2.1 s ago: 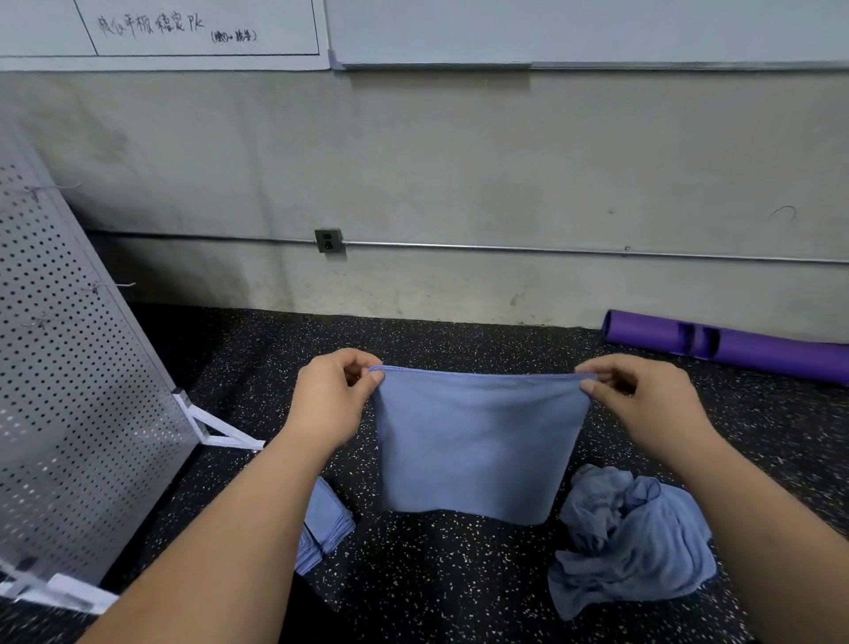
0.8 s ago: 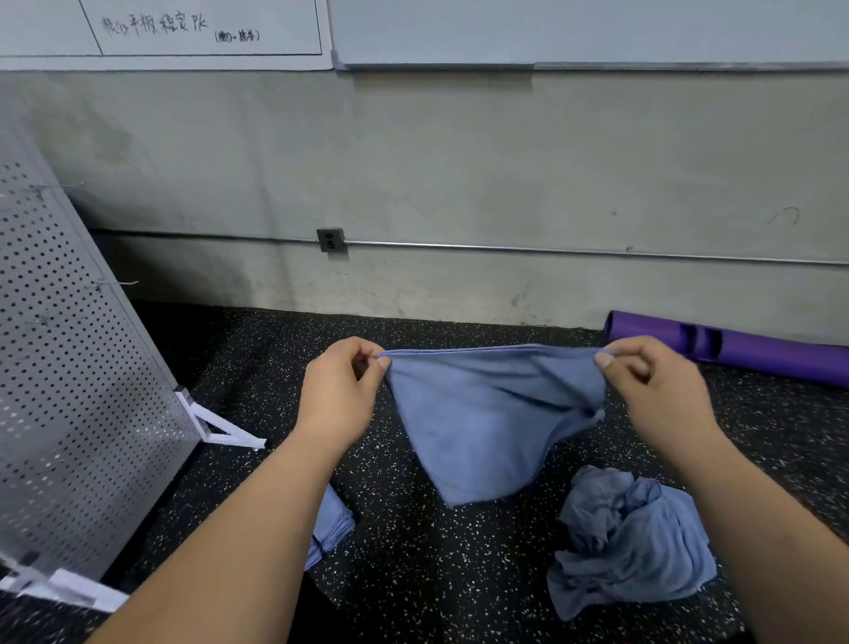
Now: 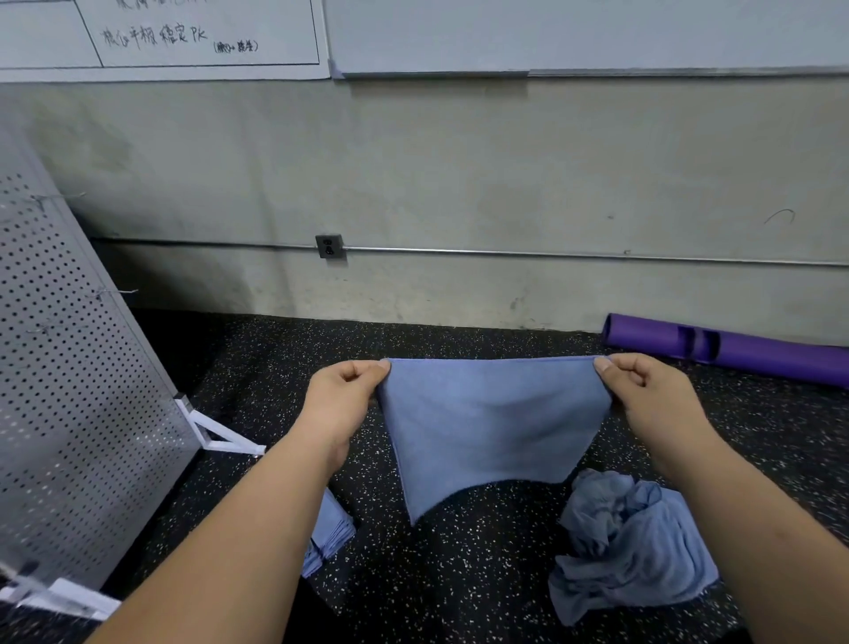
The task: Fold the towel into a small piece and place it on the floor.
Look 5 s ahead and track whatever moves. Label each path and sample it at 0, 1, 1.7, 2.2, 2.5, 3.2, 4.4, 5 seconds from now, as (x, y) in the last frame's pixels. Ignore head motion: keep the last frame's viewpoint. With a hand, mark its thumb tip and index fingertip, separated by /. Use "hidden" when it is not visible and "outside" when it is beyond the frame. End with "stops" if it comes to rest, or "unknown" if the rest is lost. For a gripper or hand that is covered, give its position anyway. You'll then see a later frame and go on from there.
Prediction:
blue Yoga Fitness towel: (488, 420) (459, 449) (459, 452) (469, 462) (473, 477) (476, 462) (469, 469) (489, 460)
left hand: (384, 365)/(389, 373) (458, 395)/(458, 393) (459, 392)/(460, 386) (463, 393)/(463, 388) (465, 403)/(465, 394) (447, 394)/(438, 394) stops
right hand: (597, 360)/(595, 365) (473, 397)/(475, 394) (473, 402)/(465, 391) (507, 404)/(496, 385) (521, 442)/(516, 434) (531, 408)/(534, 404) (529, 415)/(524, 395) (529, 417)/(535, 416)

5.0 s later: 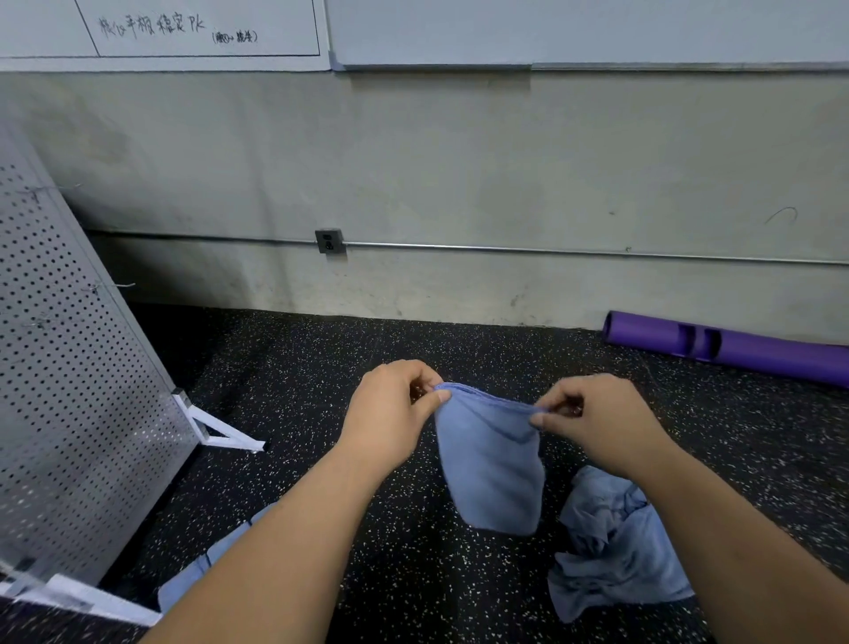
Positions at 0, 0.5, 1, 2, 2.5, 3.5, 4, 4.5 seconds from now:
blue Yoga Fitness towel: (491, 458) (513, 448) (484, 427) (503, 473) (493, 472) (489, 468) (467, 458) (460, 408)
left hand: (443, 391)/(440, 391) (448, 387)/(440, 388) (444, 376)/(442, 377) (491, 411)/(489, 404) (474, 410)/(472, 402) (452, 409)/(470, 385) (417, 350)/(415, 353) (345, 341)/(348, 339)
right hand: (532, 415)/(538, 414) (527, 410)/(534, 406) (542, 384)/(544, 383) (495, 411)/(498, 400) (504, 398)/(506, 389) (480, 420)/(480, 427) (489, 446)/(504, 447) (550, 395)/(549, 380)

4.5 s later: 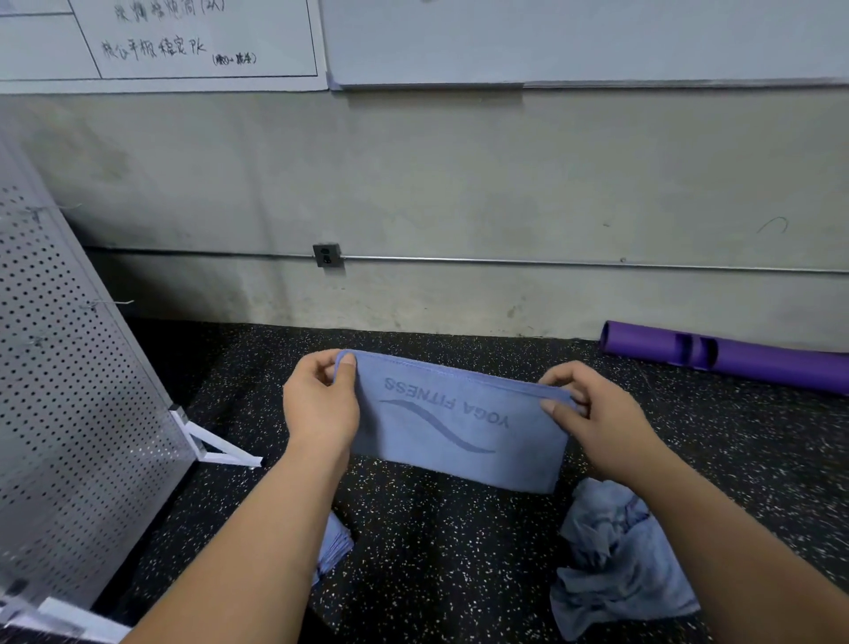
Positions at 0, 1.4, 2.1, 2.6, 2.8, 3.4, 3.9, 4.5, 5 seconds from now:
blue Yoga Fitness towel: (458, 422) (477, 468) (480, 480) (477, 476) (475, 487) (472, 474) (480, 452) (489, 410) (475, 407)
left hand: (342, 356)/(345, 355) (477, 413)/(470, 400) (493, 435)/(480, 426) (475, 401)/(466, 427) (472, 423)/(483, 424) (470, 410)/(474, 416) (438, 381)/(449, 372) (382, 383)/(388, 363) (378, 374)/(376, 376)
right hand: (546, 408)/(545, 393) (505, 425)/(509, 411) (501, 420)/(508, 421) (501, 420)/(500, 410) (497, 421)/(491, 411) (497, 413)/(499, 402) (526, 395)/(530, 365) (595, 375)/(599, 369) (581, 397)/(583, 397)

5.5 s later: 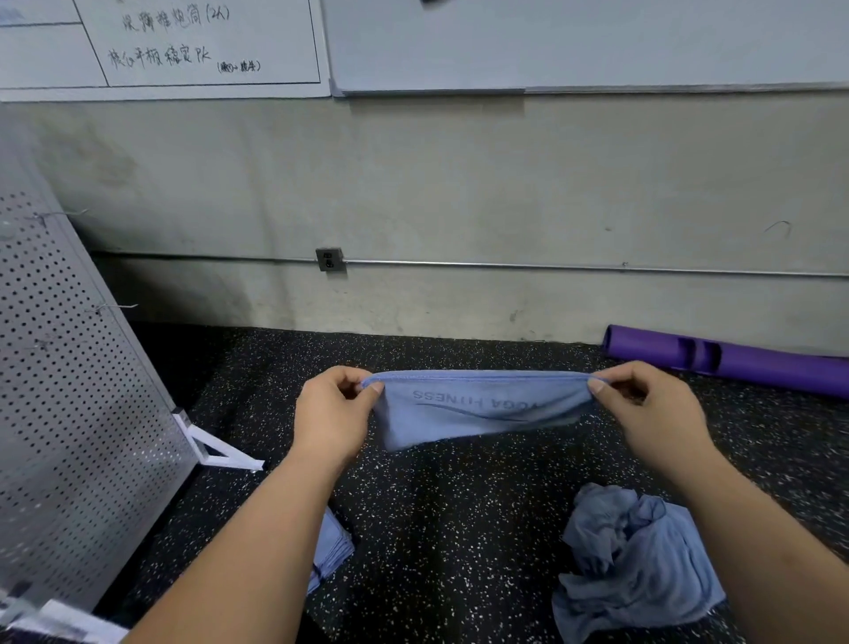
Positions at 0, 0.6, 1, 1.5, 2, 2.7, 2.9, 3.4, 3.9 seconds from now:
blue Yoga Fitness towel: (480, 405) (491, 396) (492, 405) (478, 408) (481, 430) (478, 438) (476, 448) (474, 432) (488, 424)
left hand: (377, 383)/(377, 385) (374, 362)/(370, 364) (362, 349)/(361, 354) (350, 355)/(354, 373) (384, 381)/(385, 402) (389, 386)/(389, 402) (402, 391)/(399, 408) (377, 413)/(383, 411) (379, 387)/(380, 379)
right hand: (592, 384)/(595, 387) (609, 360)/(610, 364) (611, 350)/(612, 351) (582, 366)/(569, 378) (571, 378)/(565, 403) (555, 386)/(553, 409) (542, 394)/(542, 415) (568, 418)/(561, 414) (586, 391)/(569, 384)

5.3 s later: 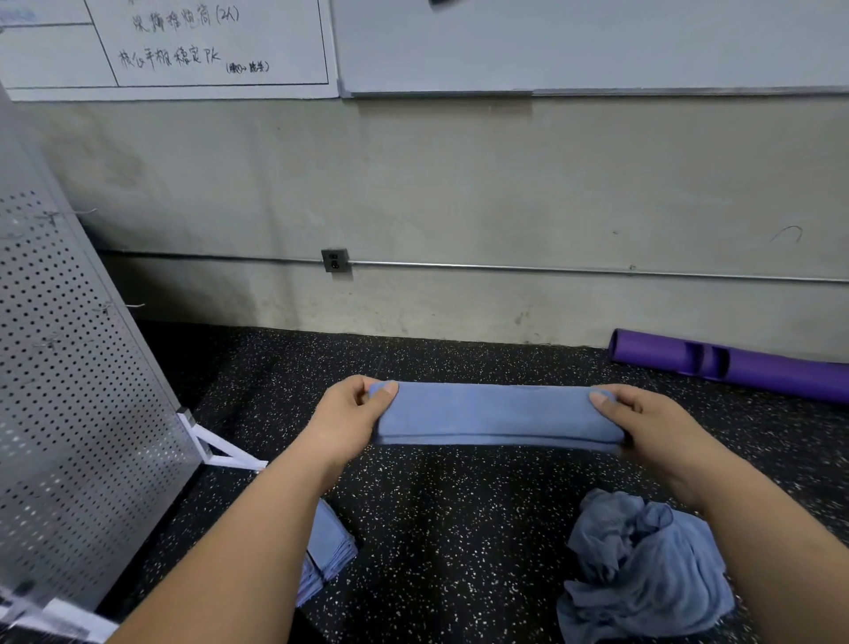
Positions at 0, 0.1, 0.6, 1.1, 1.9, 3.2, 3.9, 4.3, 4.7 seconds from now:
blue Yoga Fitness towel: (496, 414) (497, 409) (498, 410) (494, 419) (487, 426) (508, 418) (494, 469) (461, 473) (381, 523)
left hand: (392, 383)/(391, 397) (392, 381)/(392, 391) (391, 402)/(392, 375) (396, 414)/(408, 397) (459, 419)/(452, 383) (473, 417)/(475, 384) (495, 422)/(488, 434) (454, 426)/(444, 448) (359, 494)/(353, 479)
right hand: (591, 395)/(578, 397) (594, 389)/(581, 391) (600, 396)/(583, 394) (585, 420)/(572, 403) (519, 409)/(527, 372) (522, 391)/(526, 365) (497, 403)/(492, 410) (467, 404)/(469, 432) (383, 485)/(382, 484)

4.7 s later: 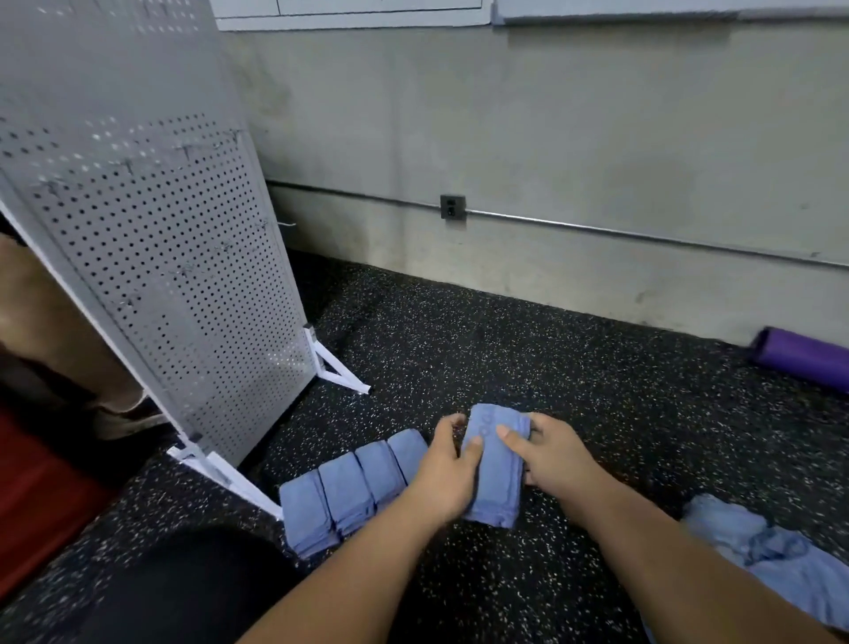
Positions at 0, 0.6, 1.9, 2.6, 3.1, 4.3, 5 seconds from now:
blue Yoga Fitness towel: (495, 465) (375, 479) (303, 505) (309, 509) stops
crumpled blue towel: (726, 526) (726, 526) (726, 526) (726, 526) (726, 526) (716, 515) (695, 509)
left hand: (478, 433)/(470, 418) (363, 487)/(355, 445) (305, 526)/(286, 482) (310, 510)/(289, 469) (423, 515)/(408, 464) (591, 594)/(582, 558) (636, 535)/(634, 499)
right hand: (500, 430)/(498, 429) (380, 469)/(374, 430) (311, 509)/(310, 473) (335, 495)/(328, 460) (448, 492)/(447, 455) (678, 579)/(692, 555) (695, 527)/(684, 516)

